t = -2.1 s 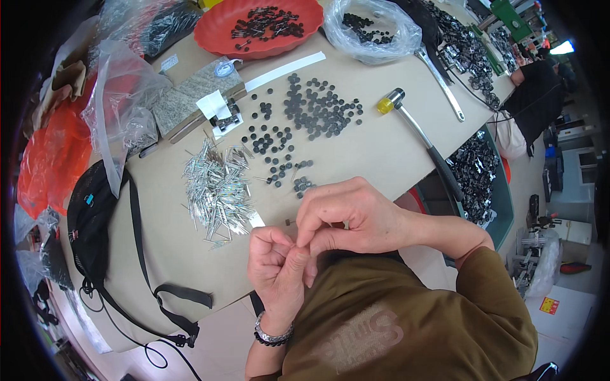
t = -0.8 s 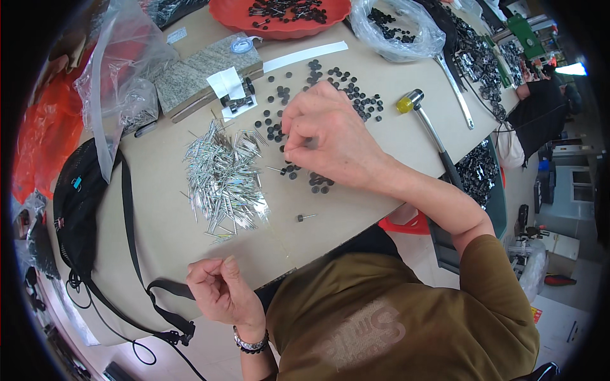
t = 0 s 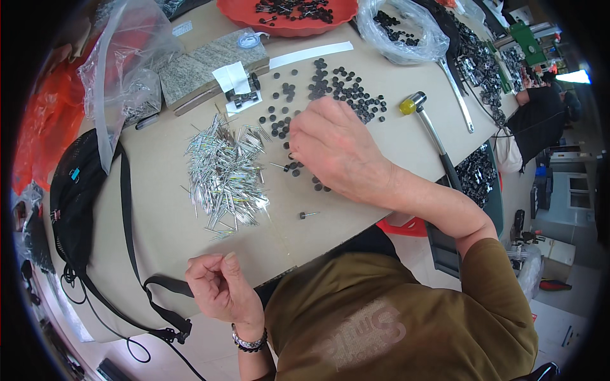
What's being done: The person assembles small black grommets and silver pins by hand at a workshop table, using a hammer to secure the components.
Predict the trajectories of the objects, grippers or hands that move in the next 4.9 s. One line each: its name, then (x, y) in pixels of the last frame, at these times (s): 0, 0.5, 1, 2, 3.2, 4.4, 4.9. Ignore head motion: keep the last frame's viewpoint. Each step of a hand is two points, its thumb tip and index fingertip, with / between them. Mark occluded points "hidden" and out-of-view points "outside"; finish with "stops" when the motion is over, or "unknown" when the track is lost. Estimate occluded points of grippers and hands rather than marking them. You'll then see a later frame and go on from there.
small bunch of silver pins: hidden (222, 233) (224, 230) (271, 215) (297, 223) (266, 214) (289, 207)
silver pin: hidden hidden hidden hidden hidden (321, 135) (304, 200)
left hand: (227, 253)/(216, 258) (223, 253)/(213, 257) (229, 239)/(220, 231) (245, 218)/(256, 220) (291, 223)/(297, 222) (257, 217)/(264, 213) (281, 206)/(284, 206)
right hand: (305, 155)/(303, 143) (300, 157)/(297, 147) (306, 147)/(291, 135) (294, 237)/(286, 219) (302, 222)/(315, 214) (316, 137)/(320, 137) (316, 192)/(322, 186)

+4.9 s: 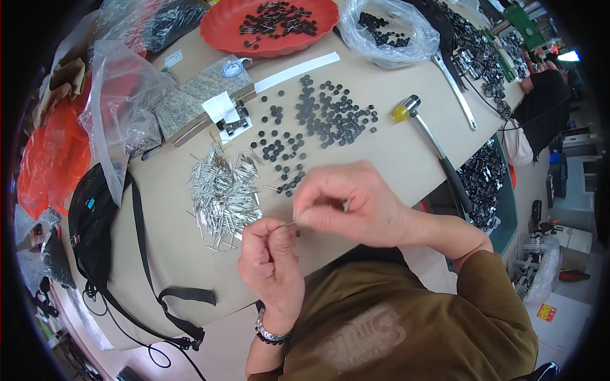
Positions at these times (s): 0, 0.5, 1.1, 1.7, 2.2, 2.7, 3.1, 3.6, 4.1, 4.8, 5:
small bunch of silver pins: (285, 226) (263, 254) (264, 252) (261, 250) (264, 251) (266, 249) (265, 247) (287, 229) (296, 236) (295, 249) (295, 248)
silver pin: (294, 221) (305, 193) (315, 169) (314, 157) (306, 157) hidden hidden hidden hidden hidden hidden
left hand: (277, 226)/(281, 224) (253, 253)/(254, 251) (255, 251)/(255, 250) (251, 251)/(252, 249) (254, 250)/(254, 250) (254, 249)/(255, 249) (253, 249)/(255, 246) (273, 230)/(282, 231) (288, 240)/(292, 239) (290, 247)/(289, 246) (290, 249)/(286, 245)
right hand: (305, 212)/(310, 206) (309, 160)/(306, 158) (328, 173)/(328, 171) (319, 159)/(322, 156) (312, 157)/(310, 154) (311, 166)/(320, 160) (311, 166)/(318, 159) (318, 189)/(312, 171) (322, 168)/(330, 162) (299, 131)/(304, 130) (300, 132)/(304, 131)

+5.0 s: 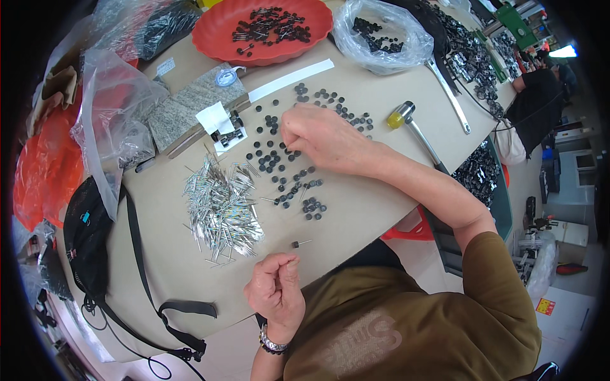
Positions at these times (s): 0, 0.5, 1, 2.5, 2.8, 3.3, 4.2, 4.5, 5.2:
small bunch of silver pins: (293, 259) (293, 260) (278, 247) (275, 261) (269, 261) (261, 255) hidden hidden hidden
left hand: (288, 260)/(284, 256) (287, 259)/(284, 256) (263, 247)/(273, 246) (265, 261)/(274, 260) (261, 260)/(263, 252) (241, 253)/(242, 229) (247, 278)/(238, 272) (236, 279)/(233, 277) (234, 277)/(226, 274)
right hand: (294, 141)/(298, 140) (298, 149)/(289, 147) (297, 144)/(285, 139) (276, 151)/(281, 146) (281, 158)/(275, 154) (284, 183)/(271, 175) (275, 149)/(279, 146) (274, 154)/(278, 151) (274, 156)/(277, 151)

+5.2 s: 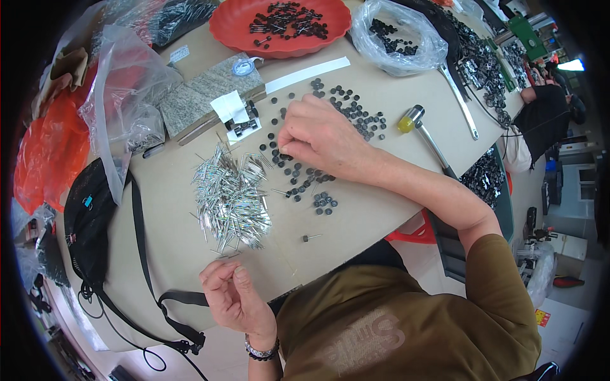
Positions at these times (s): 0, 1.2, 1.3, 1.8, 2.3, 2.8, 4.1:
small bunch of silver pins: hidden hidden hidden (254, 221) (272, 237) (281, 242) (272, 268)
left hand: (239, 269)/(231, 265) (253, 244)/(251, 238) (252, 240)/(250, 235) (243, 221)/(250, 221) (257, 236)/(269, 239) (260, 238)/(277, 238) (260, 265)/(264, 265)
right hand: (286, 149)/(290, 144) (307, 208)/(289, 207) (308, 220)/(291, 220) (270, 226)/(258, 218) (279, 237)/(285, 232) (293, 237)/(294, 232) (288, 158)/(287, 150)

